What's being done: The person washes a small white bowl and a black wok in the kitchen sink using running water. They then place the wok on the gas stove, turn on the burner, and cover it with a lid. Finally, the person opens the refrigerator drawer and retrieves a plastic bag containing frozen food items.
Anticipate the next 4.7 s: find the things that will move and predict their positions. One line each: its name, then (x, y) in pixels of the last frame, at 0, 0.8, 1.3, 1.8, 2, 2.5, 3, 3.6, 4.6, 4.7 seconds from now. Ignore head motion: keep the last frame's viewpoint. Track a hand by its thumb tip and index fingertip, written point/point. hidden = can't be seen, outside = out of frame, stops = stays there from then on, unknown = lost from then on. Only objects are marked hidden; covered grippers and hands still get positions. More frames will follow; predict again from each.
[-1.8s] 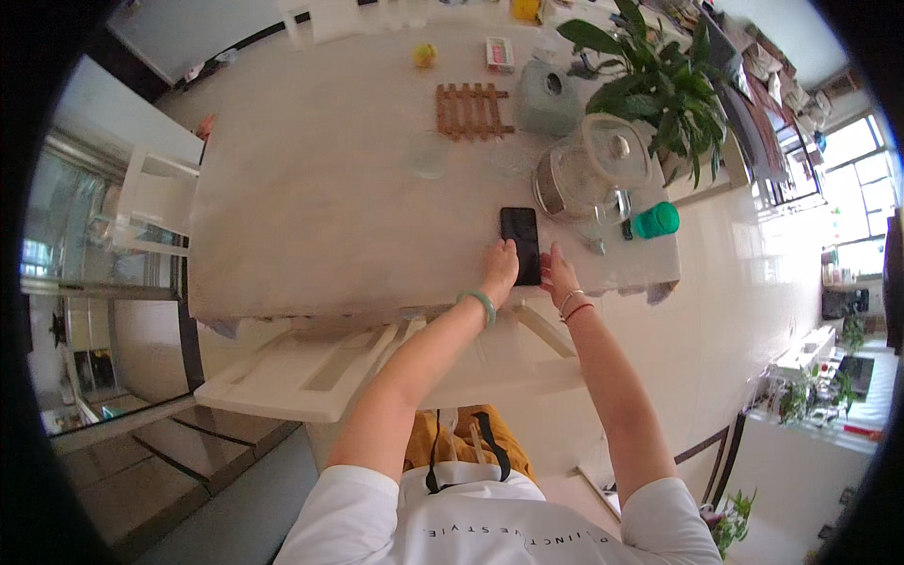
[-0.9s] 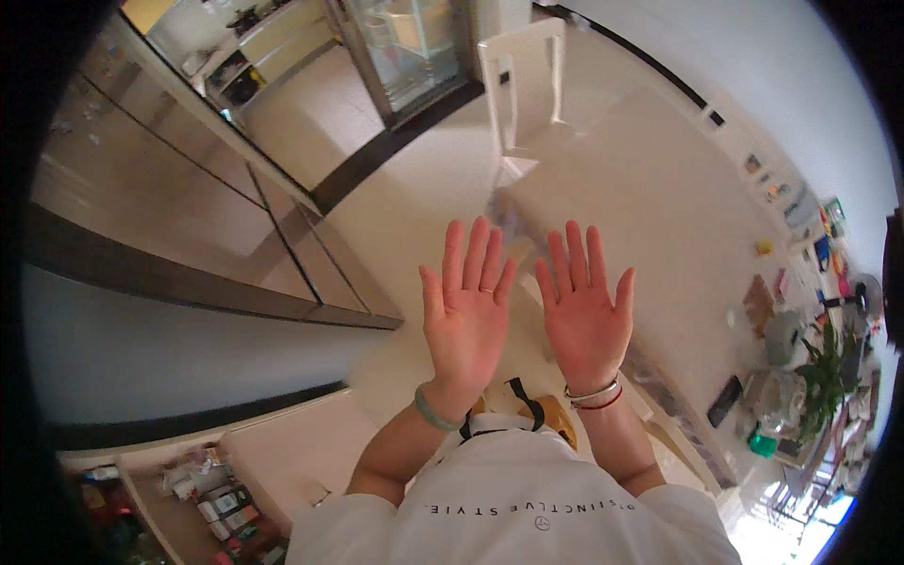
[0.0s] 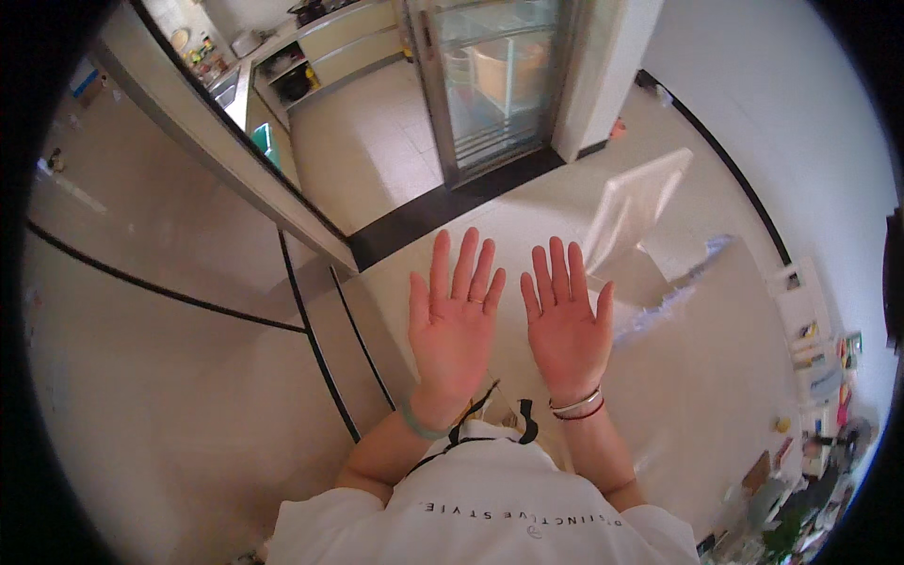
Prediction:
left hand: (415, 274)/(446, 232) (292, 98)/(300, 81) (268, 78)/(271, 68) (250, 61)/(253, 53) (247, 61)/(250, 55) (236, 56)/(237, 52) (221, 71)/(220, 68) (215, 90)/(214, 89) (210, 100)/(210, 103) (211, 101)/(211, 103)
right hand: (616, 282)/(573, 243) (380, 47)/(355, 48) (328, 34)/(310, 38) (296, 29)/(283, 34) (287, 32)/(275, 38) (263, 32)/(254, 38) (241, 48)/(234, 53) (224, 75)/(220, 80) (216, 90)/(213, 93) (217, 89)/(215, 93)

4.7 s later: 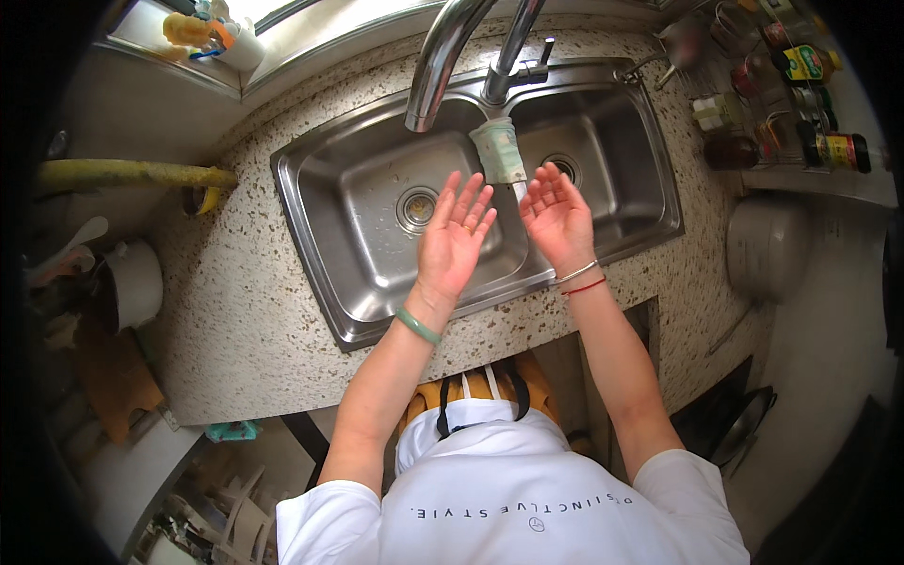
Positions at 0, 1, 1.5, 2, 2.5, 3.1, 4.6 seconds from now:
small white bowl with red mark: (550, 202) (545, 213) (547, 196) (463, 206) (430, 181) (425, 175) (419, 220)
chrome faucet lever: (545, 54) (545, 54) (545, 54) (545, 54) (551, 68) (538, 91) hidden
left hand: (448, 194)/(459, 175) (476, 192)/(481, 180) (484, 192)/(486, 179) (433, 197)/(435, 181) (405, 184)/(400, 168) (402, 181)/(393, 161) (392, 228)/(393, 221)
right hand: (565, 176)/(550, 167) (556, 205)/(553, 200) (575, 191)/(570, 187) (503, 173)/(500, 180) (541, 59)/(551, 68) (541, 65)/(545, 89) (420, 204)/(425, 209)

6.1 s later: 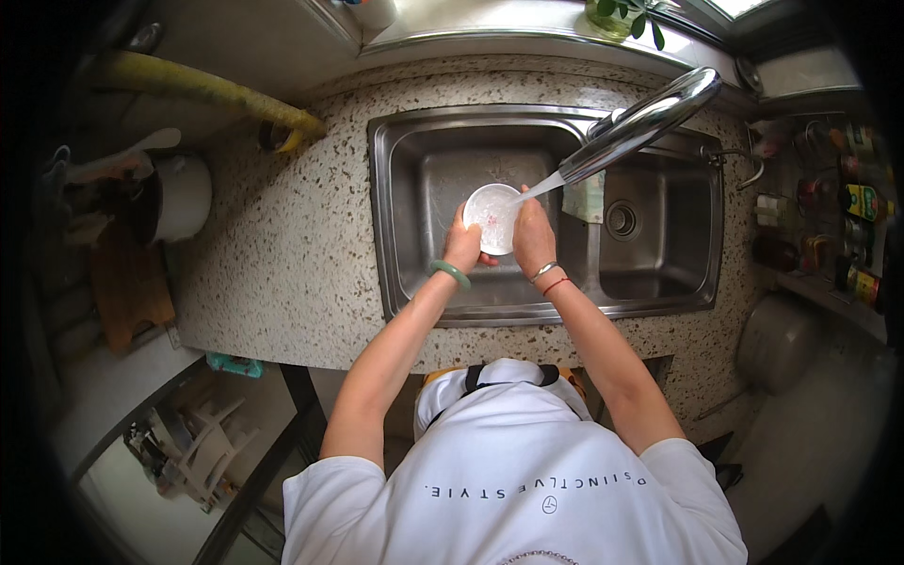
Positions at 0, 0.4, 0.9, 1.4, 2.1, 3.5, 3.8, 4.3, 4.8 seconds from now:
left hand: (477, 214)/(476, 204) (473, 207)/(472, 200) (475, 202)/(479, 202) (496, 223)/(497, 209) (485, 211)/(486, 202) (482, 231)/(486, 212) (481, 225)/(481, 199) (482, 223)/(479, 193) (487, 210)/(478, 193)
right hand: (516, 209)/(521, 195) (485, 262)/(474, 239) (486, 264)/(478, 239) (524, 222)/(524, 212) (541, 196)/(530, 189) (551, 195)/(546, 190) (649, 154)/(654, 145) (644, 144)/(653, 133) (512, 221)/(505, 221)

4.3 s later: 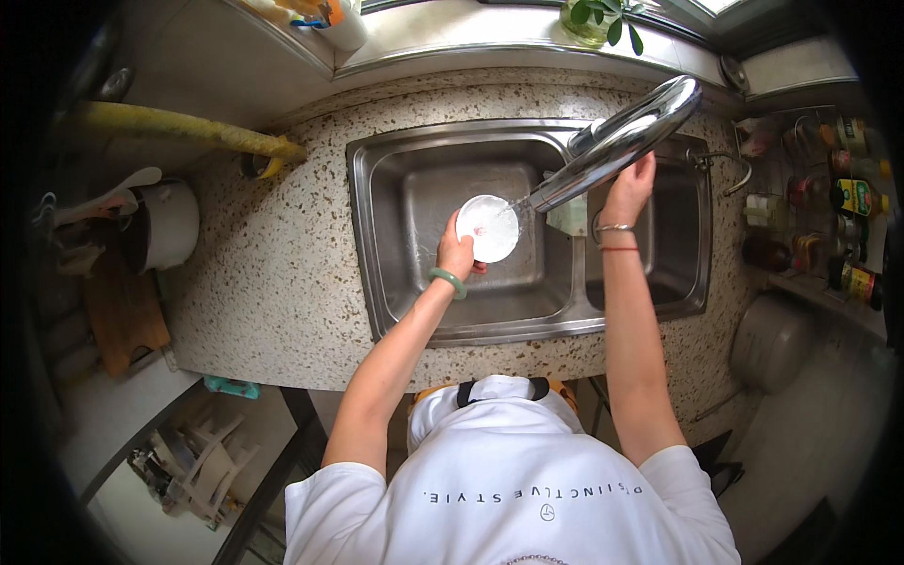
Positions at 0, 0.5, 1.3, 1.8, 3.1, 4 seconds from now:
small white bowl with red mark: (487, 229) (482, 230) (457, 240) (326, 184) (312, 183) (312, 183)
left hand: (466, 241)/(462, 211) (469, 228)/(460, 211) (443, 232)/(440, 225) (309, 193)/(314, 182) (481, 262)/(474, 230) (703, 489)/(707, 484)
right hand: (626, 153)/(635, 140) (496, 237)/(489, 236) (469, 254)/(462, 252) (352, 177)/(358, 161) (507, 250)/(506, 247) (697, 514)/(706, 503)

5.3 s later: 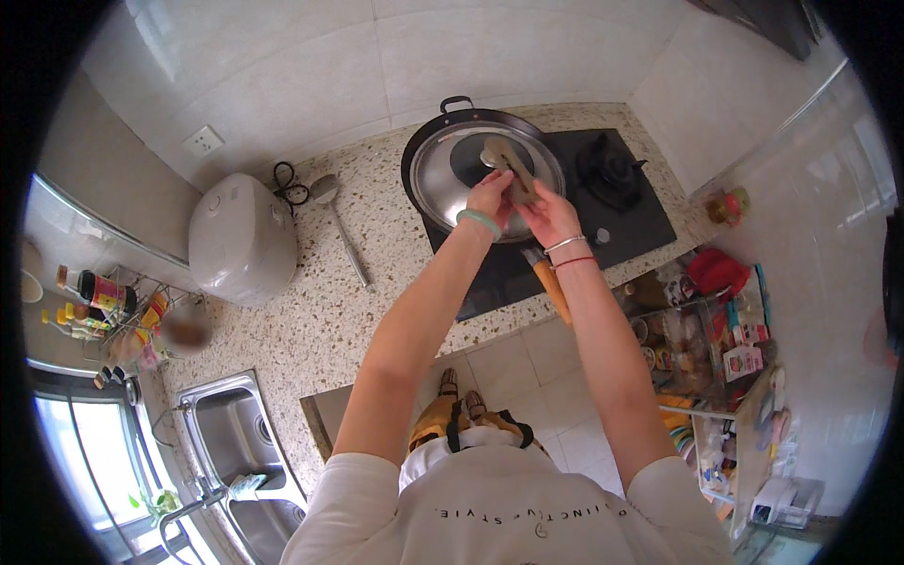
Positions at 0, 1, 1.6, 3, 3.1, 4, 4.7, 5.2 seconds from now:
black wok with wooden handle: (477, 169) (477, 169) (477, 169) (477, 169) (477, 169) (482, 179) (296, 440) outside
round steel wok lid: (487, 178) (324, 378) (288, 382) (278, 372) stops
left hand: (506, 172)/(512, 167) (340, 382)/(333, 359) (297, 390)/(292, 376) (379, 301)/(391, 281) (446, 278)/(456, 265) (535, 251)/(538, 261) (419, 517)/(409, 504) outside
right hand: (537, 179)/(526, 178) (369, 373)/(355, 363) (311, 380)/(305, 373) (467, 249)/(442, 243) (538, 235)/(513, 225) (530, 242)/(520, 255) (390, 499)/(392, 506) outside

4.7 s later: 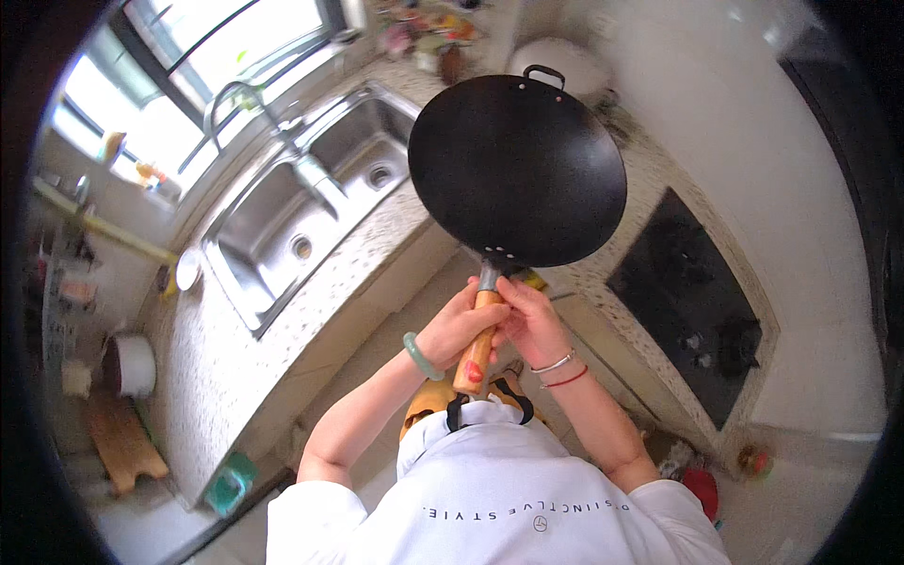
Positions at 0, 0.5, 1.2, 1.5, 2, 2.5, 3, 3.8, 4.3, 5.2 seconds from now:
black wok with wooden handle: (517, 172) (272, 246) (273, 227) (270, 227) (256, 232) (265, 240) (280, 240) (254, 254) (246, 251) (220, 239)
chrome faucet lever: hidden (304, 107) (304, 107) (304, 107) (304, 107) (306, 111) (318, 122) hidden hidden (306, 108)
left hand: (509, 312)/(506, 300) (314, 344)/(316, 339) (304, 293)/(311, 295) (299, 290)/(307, 291) (273, 289)/(279, 293) (276, 323)/(283, 320) (297, 325)/(296, 321) (265, 334)/(263, 333) (245, 323)/(250, 325) (239, 321)/(233, 319)
right hand: (505, 278)/(488, 287) (333, 323)/(329, 334) (300, 158)/(299, 169) (300, 169)/(297, 181) (299, 176)/(299, 187) (311, 107)/(321, 118) (324, 100)/(331, 112) (276, 297)/(265, 298) (260, 306)/(244, 298) (287, 219)/(288, 222)

